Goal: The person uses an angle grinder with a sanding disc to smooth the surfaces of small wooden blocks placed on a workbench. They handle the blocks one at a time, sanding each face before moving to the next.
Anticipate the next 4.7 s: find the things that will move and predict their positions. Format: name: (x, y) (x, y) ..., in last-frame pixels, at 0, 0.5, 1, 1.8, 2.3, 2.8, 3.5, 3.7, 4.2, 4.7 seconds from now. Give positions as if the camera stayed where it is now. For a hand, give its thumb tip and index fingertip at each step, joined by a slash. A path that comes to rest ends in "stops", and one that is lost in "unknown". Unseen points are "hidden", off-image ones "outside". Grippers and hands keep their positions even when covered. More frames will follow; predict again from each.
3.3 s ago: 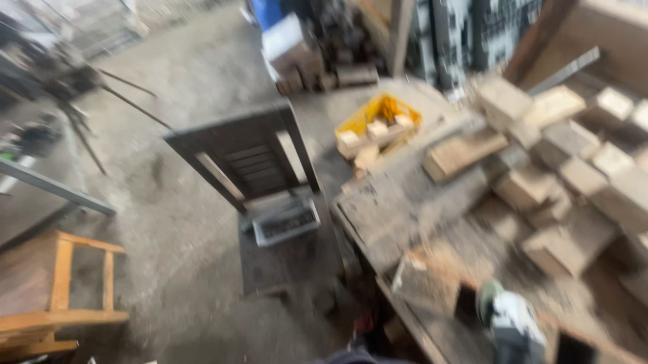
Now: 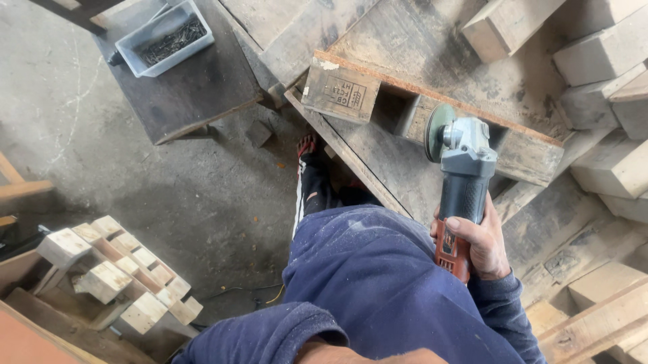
grey and orange angle grinder with green sanding disc: (464, 182) (453, 156) (449, 156) (475, 166) (532, 126) (501, 141) (476, 135) (481, 133) (444, 138) (368, 148)
right hand: (451, 219)/(454, 184) (434, 190)/(444, 163) (422, 185)/(436, 166) (457, 203)/(464, 172) (500, 170)/(508, 138) (447, 186)/(445, 164) (439, 163)/(442, 153) (446, 156)/(452, 148) (404, 175)/(432, 153) (355, 192)/(384, 145)

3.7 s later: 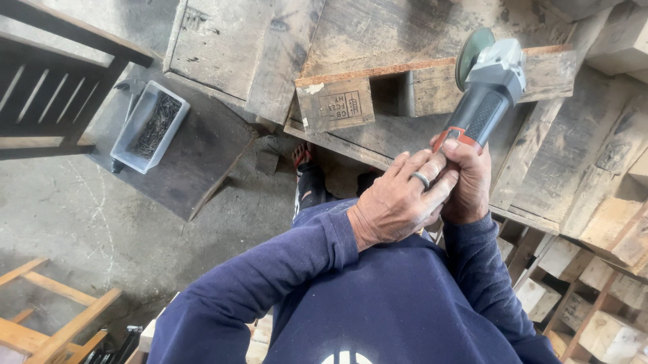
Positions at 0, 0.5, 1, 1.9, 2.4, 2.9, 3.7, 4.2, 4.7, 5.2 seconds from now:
grey and orange angle grinder with green sanding disc: (480, 109) (443, 125) (372, 163) (339, 161) (340, 154) (364, 147) (363, 147) (367, 165) (371, 163) (370, 156)
left hand: (439, 205)/(453, 172) (413, 180)/(385, 147) (399, 173)/(394, 162) (358, 159)/(360, 151) (360, 159)/(360, 151) (390, 156)/(391, 150) (386, 151)/(387, 147) (388, 162)/(388, 153) (391, 159)/(389, 149) (391, 155)/(387, 145)
right hand: (454, 144)/(455, 131) (420, 178)/(437, 141) (379, 213)/(386, 151) (345, 206)/(356, 136) (348, 202)/(355, 137) (374, 198)/(385, 137) (373, 194)/(383, 132) (381, 207)/(377, 141) (393, 206)/(380, 139) (391, 199)/(381, 136)

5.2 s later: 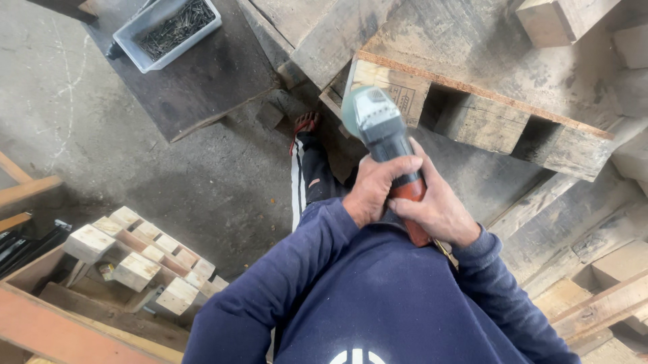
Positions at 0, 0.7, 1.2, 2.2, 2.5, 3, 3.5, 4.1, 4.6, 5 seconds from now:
grey and orange angle grinder with green sanding disc: (390, 154) (384, 169) (372, 159) (403, 177) (410, 175) (393, 169) (426, 175) (392, 162) (422, 176) (389, 163)
left hand: (412, 162)/(410, 150) (406, 171)/(406, 158) (396, 176)/(397, 166) (424, 199)/(422, 182) (428, 196)/(428, 183) (412, 190)/(412, 176) (444, 199)/(443, 188) (411, 181)/(410, 169) (439, 196)/(436, 185) (407, 183)/(406, 171)
right hand: (393, 205)/(409, 138) (383, 215)/(402, 145) (374, 216)/(398, 150) (394, 228)/(425, 171) (393, 221)/(430, 166) (384, 221)/(418, 162) (407, 223)/(449, 172) (384, 214)/(414, 153) (403, 223)/(445, 173) (379, 216)/(411, 154)

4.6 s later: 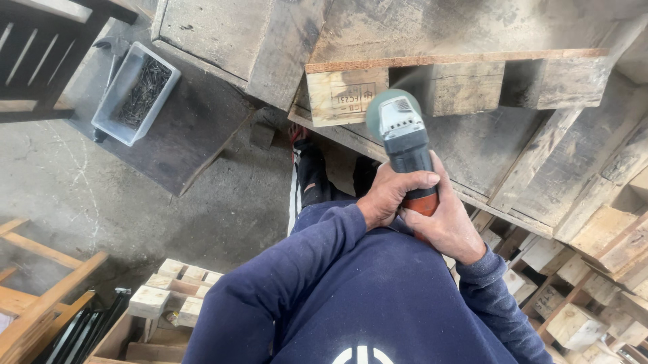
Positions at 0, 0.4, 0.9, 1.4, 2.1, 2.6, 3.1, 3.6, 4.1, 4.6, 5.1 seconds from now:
grey and orange angle grinder with green sanding disc: (409, 160) (371, 160) (382, 163) (429, 166) (388, 154) (370, 146) (361, 132) (360, 146) (354, 158) (364, 161) (376, 146)
left hand: (431, 176)/(428, 163) (393, 174)/(392, 160) (405, 176)/(402, 161) (454, 182)/(450, 169) (413, 165)/(409, 154) (395, 154)/(393, 143) (387, 145)/(386, 138) (385, 153)/(380, 140) (377, 162)/(375, 149) (388, 169)/(387, 155) (401, 155)/(396, 143)
right hand: (404, 213)/(432, 149) (378, 215)/(390, 143) (391, 217)/(405, 148) (432, 219)/(452, 154) (392, 208)/(407, 139) (373, 198)/(389, 130) (367, 190)/(385, 123) (366, 198)/(380, 129) (360, 207)/(370, 132) (369, 212)/(380, 140) (377, 197)/(397, 131)

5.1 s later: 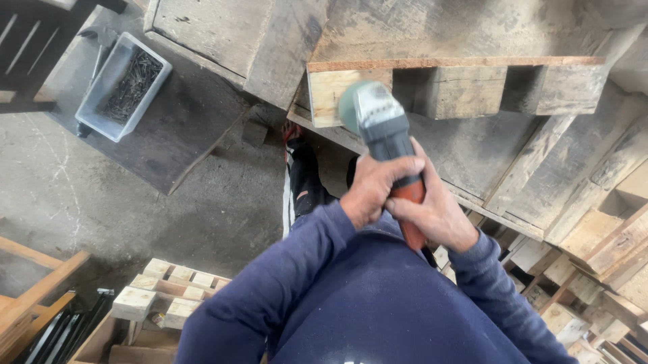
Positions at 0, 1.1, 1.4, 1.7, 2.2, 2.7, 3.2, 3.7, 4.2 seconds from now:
grey and orange angle grinder with green sanding disc: (390, 154) (415, 151) (422, 159) (424, 157) (388, 161) (393, 164) (414, 164) (432, 155) (399, 156)
left hand: (416, 164)/(409, 150) (442, 160)/(438, 151) (451, 163)/(443, 151) (451, 166)/(441, 155) (411, 173)/(407, 160) (416, 175)/(413, 164) (439, 179)/(434, 168) (456, 169)/(451, 159) (422, 167)/(417, 155)
right hand: (392, 205)/(411, 138) (413, 201)/(436, 138) (418, 202)/(442, 139) (421, 206)/(443, 145) (393, 215)/(409, 144) (397, 216)/(411, 148) (414, 217)/(435, 153) (425, 206)/(454, 144) (401, 208)/(421, 140)

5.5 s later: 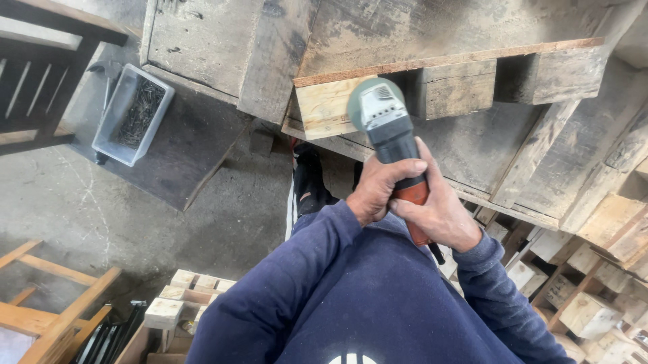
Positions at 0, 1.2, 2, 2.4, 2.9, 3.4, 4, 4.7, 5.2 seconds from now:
grey and orange angle grinder with green sanding disc: (396, 151) (384, 167) (383, 176) (375, 180) (362, 173) (395, 171) (425, 171) (386, 185) (368, 188)
left hand: (418, 166)/(416, 154) (407, 179)/(407, 169) (407, 181)/(405, 169) (399, 186)/(398, 172) (386, 183)/(382, 168) (420, 185)/(415, 171) (451, 190)/(446, 173) (410, 199)/(402, 182) (394, 193)/(390, 178)
right hand: (395, 204)/(419, 136) (382, 219)/(405, 154) (378, 223)/(402, 157) (376, 229)/(393, 160) (376, 227)/(382, 154) (401, 224)/(415, 157) (420, 226)/(447, 161) (388, 238)/(402, 170) (374, 237)/(383, 164)

